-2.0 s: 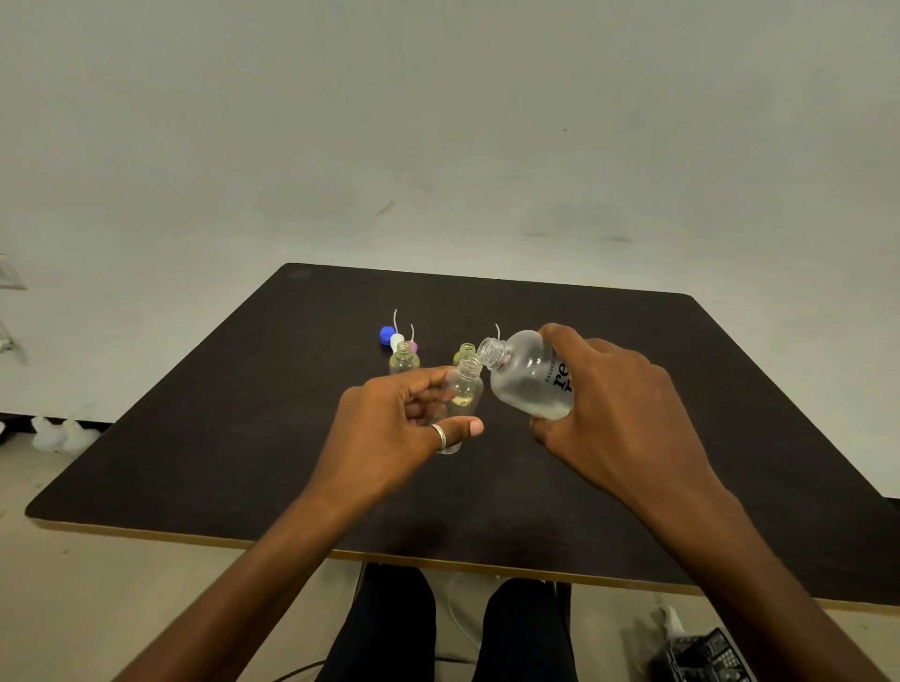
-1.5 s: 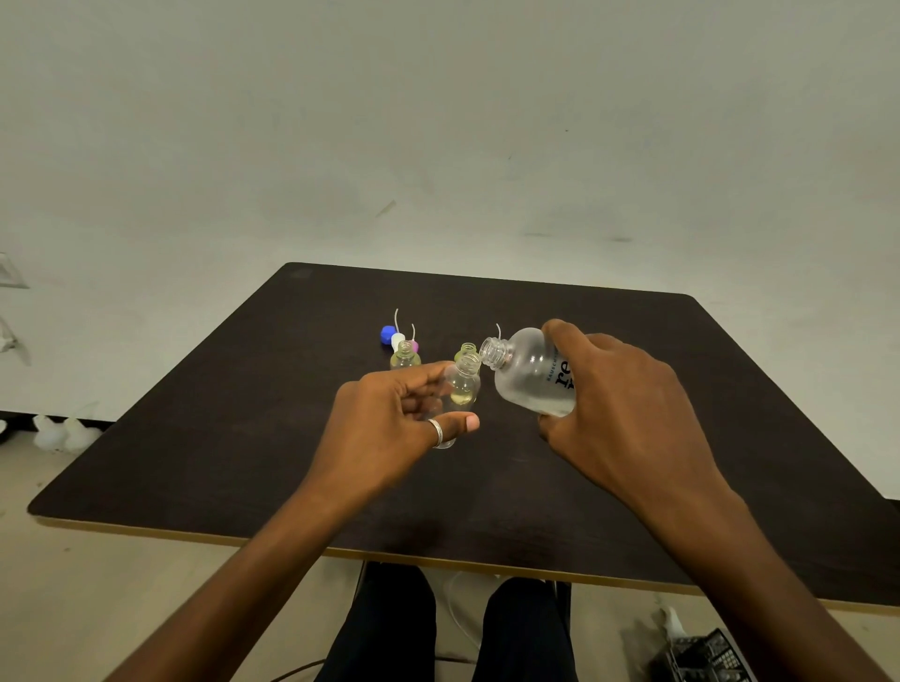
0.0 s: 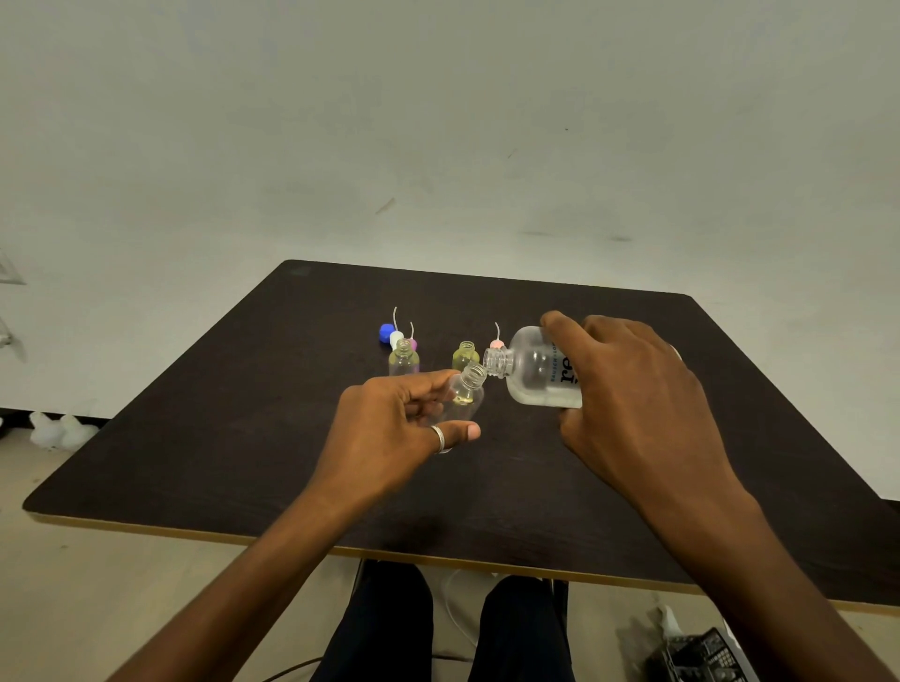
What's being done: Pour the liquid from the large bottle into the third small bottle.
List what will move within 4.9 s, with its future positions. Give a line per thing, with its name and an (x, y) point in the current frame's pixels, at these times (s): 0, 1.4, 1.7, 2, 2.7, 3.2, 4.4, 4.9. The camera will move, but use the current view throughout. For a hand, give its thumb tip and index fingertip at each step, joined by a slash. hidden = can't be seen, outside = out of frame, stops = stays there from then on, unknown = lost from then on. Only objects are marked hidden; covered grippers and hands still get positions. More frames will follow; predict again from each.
right hand: (558, 404)/(549, 320) (557, 406)/(549, 320) (558, 407)/(549, 321) (561, 412)/(551, 327) (562, 415)/(550, 333) (562, 413)/(550, 331) (566, 415)/(550, 336) (571, 416)/(551, 337)

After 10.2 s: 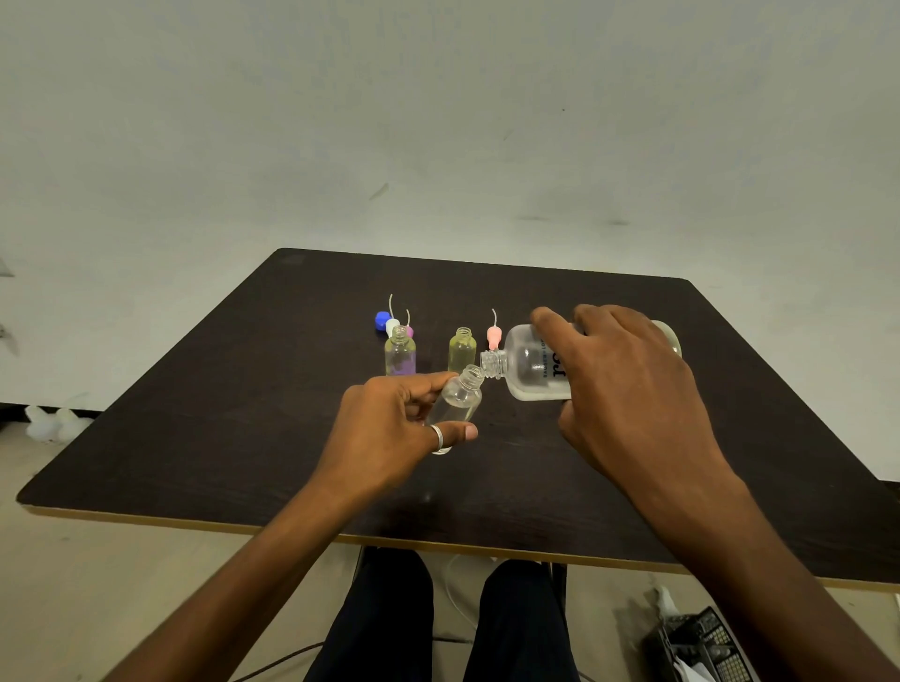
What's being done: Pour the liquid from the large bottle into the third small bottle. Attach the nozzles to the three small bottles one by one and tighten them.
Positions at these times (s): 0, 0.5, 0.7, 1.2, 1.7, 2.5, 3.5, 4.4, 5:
large clear labeled bottle: (560, 364) (560, 365) (560, 365) (560, 365) (558, 367) (603, 364) (606, 354) (611, 343) (611, 343)
small clear bottle: (454, 406) (454, 408) (455, 407) (455, 407) (455, 399) (522, 355) (532, 348) (463, 303) (463, 303)
left hand: (476, 431)/(471, 367) (478, 432)/(472, 367) (478, 433)/(472, 368) (476, 432)/(470, 371) (480, 423)/(472, 362) (533, 381)/(518, 346) (547, 379)/(531, 351) (423, 366)/(380, 339) (420, 365)/(381, 333)
right hand: (559, 404)/(545, 321) (564, 406)/(546, 323) (565, 406)/(548, 324) (562, 406)/(546, 323) (548, 400)/(539, 314) (565, 369)/(607, 332) (569, 372)/(621, 342) (428, 294)/(421, 284) (391, 325)/(388, 309)

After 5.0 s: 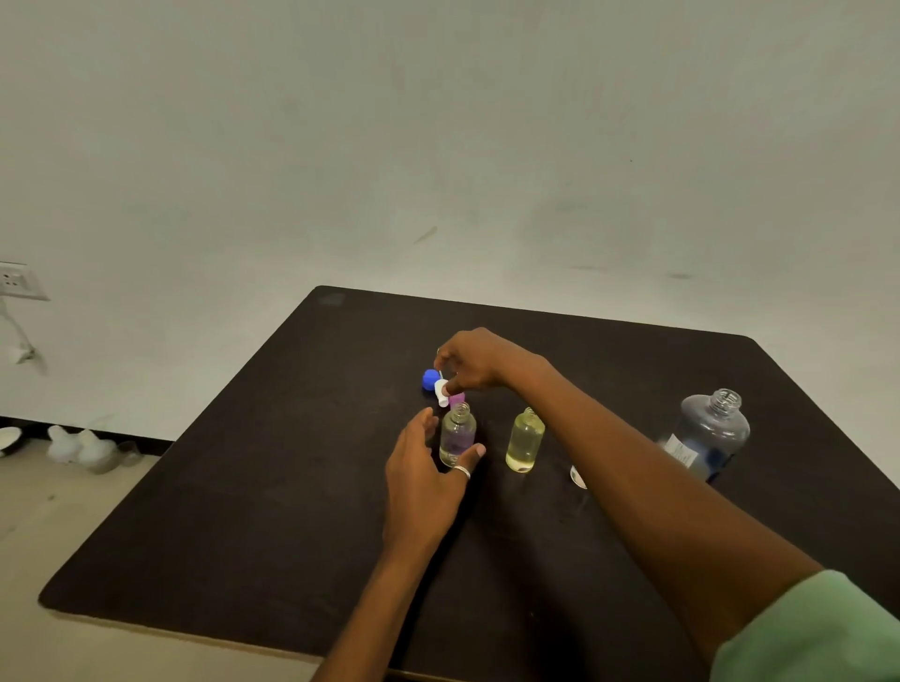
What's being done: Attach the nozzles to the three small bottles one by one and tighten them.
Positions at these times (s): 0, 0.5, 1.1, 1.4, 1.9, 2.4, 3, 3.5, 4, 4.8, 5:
white spray nozzle: (442, 391) (440, 388) (465, 329) (504, 338) (486, 350) (462, 394) stops
left hand: (482, 449)/(436, 406) (479, 445)/(450, 412) stops
right hand: (443, 390)/(438, 370) (441, 406)/(433, 374) (469, 344)/(458, 322) (493, 343)/(481, 333) (484, 362)/(470, 345) (471, 399)/(446, 394) (461, 407)/(449, 399) (427, 397)/(486, 401) (466, 407)/(446, 396) (459, 414)/(441, 400) (455, 409)/(457, 395)

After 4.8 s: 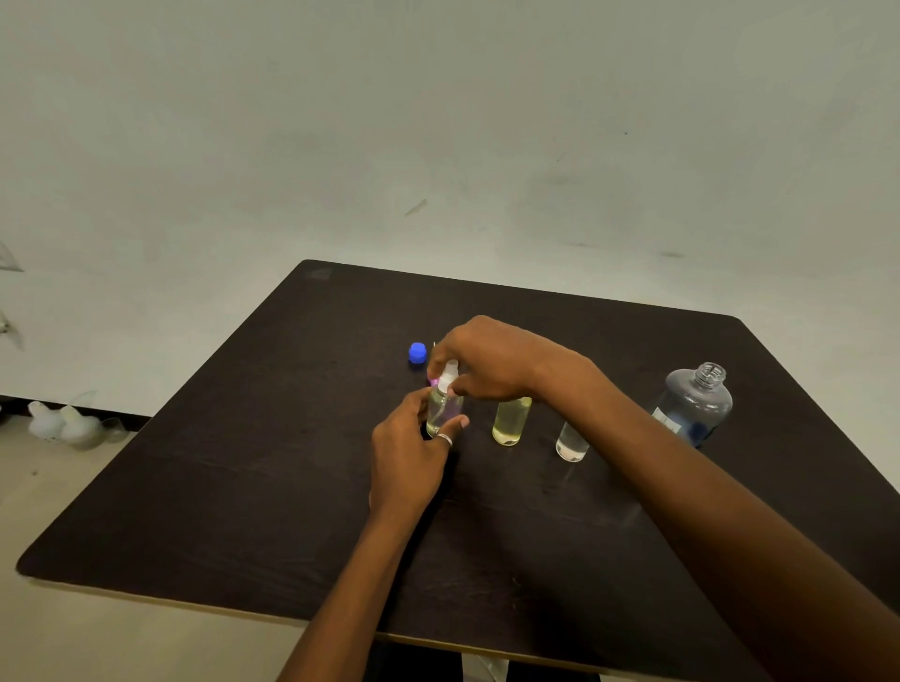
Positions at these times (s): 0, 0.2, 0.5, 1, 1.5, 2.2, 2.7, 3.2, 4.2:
purple spray nozzle: (433, 380) (433, 380) (433, 380) (433, 380) (433, 380) (433, 380) (433, 380) (433, 380) (525, 328)
left hand: (465, 417)/(444, 390) (465, 417)/(442, 389) (466, 417)/(444, 396) (466, 419)/(442, 401) (457, 428)/(437, 408) (453, 430)/(433, 419) (469, 421)/(439, 411) (486, 424)/(431, 384) (476, 425)/(404, 383)
right hand: (447, 386)/(429, 373) (443, 381)/(445, 368) (424, 371)/(462, 363) (437, 359)/(467, 370) (442, 359)/(464, 369) (433, 372)/(445, 369) (416, 352)/(469, 375) (453, 363)/(436, 352) (522, 335)/(515, 315)

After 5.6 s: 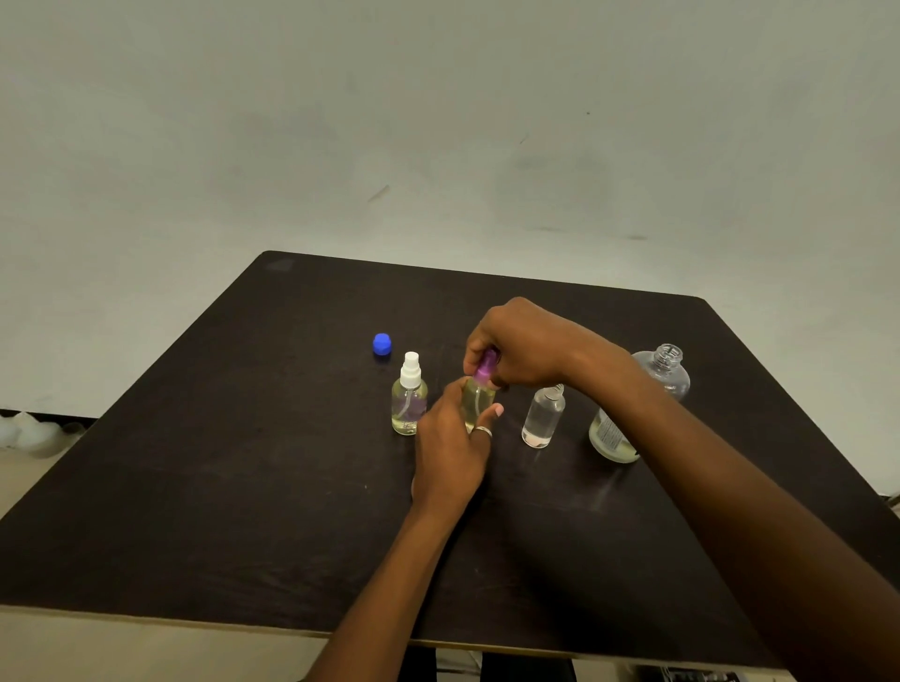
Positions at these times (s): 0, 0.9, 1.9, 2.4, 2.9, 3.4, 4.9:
light pink spray nozzle: (503, 368) (503, 368) (503, 368) (503, 368) (503, 368) (503, 368) (554, 324)
left hand: (497, 404)/(478, 383) (498, 404)/(482, 385) (499, 405)/(479, 385) (493, 410)/(479, 397) (482, 416)/(477, 396) (496, 400)/(471, 380) (569, 419)/(547, 392)
right hand: (491, 375)/(467, 370) (452, 361)/(497, 370) (472, 371)/(492, 365) (464, 359)/(499, 365) (457, 360)/(495, 370) (485, 308)/(533, 345) (550, 332)/(550, 319)

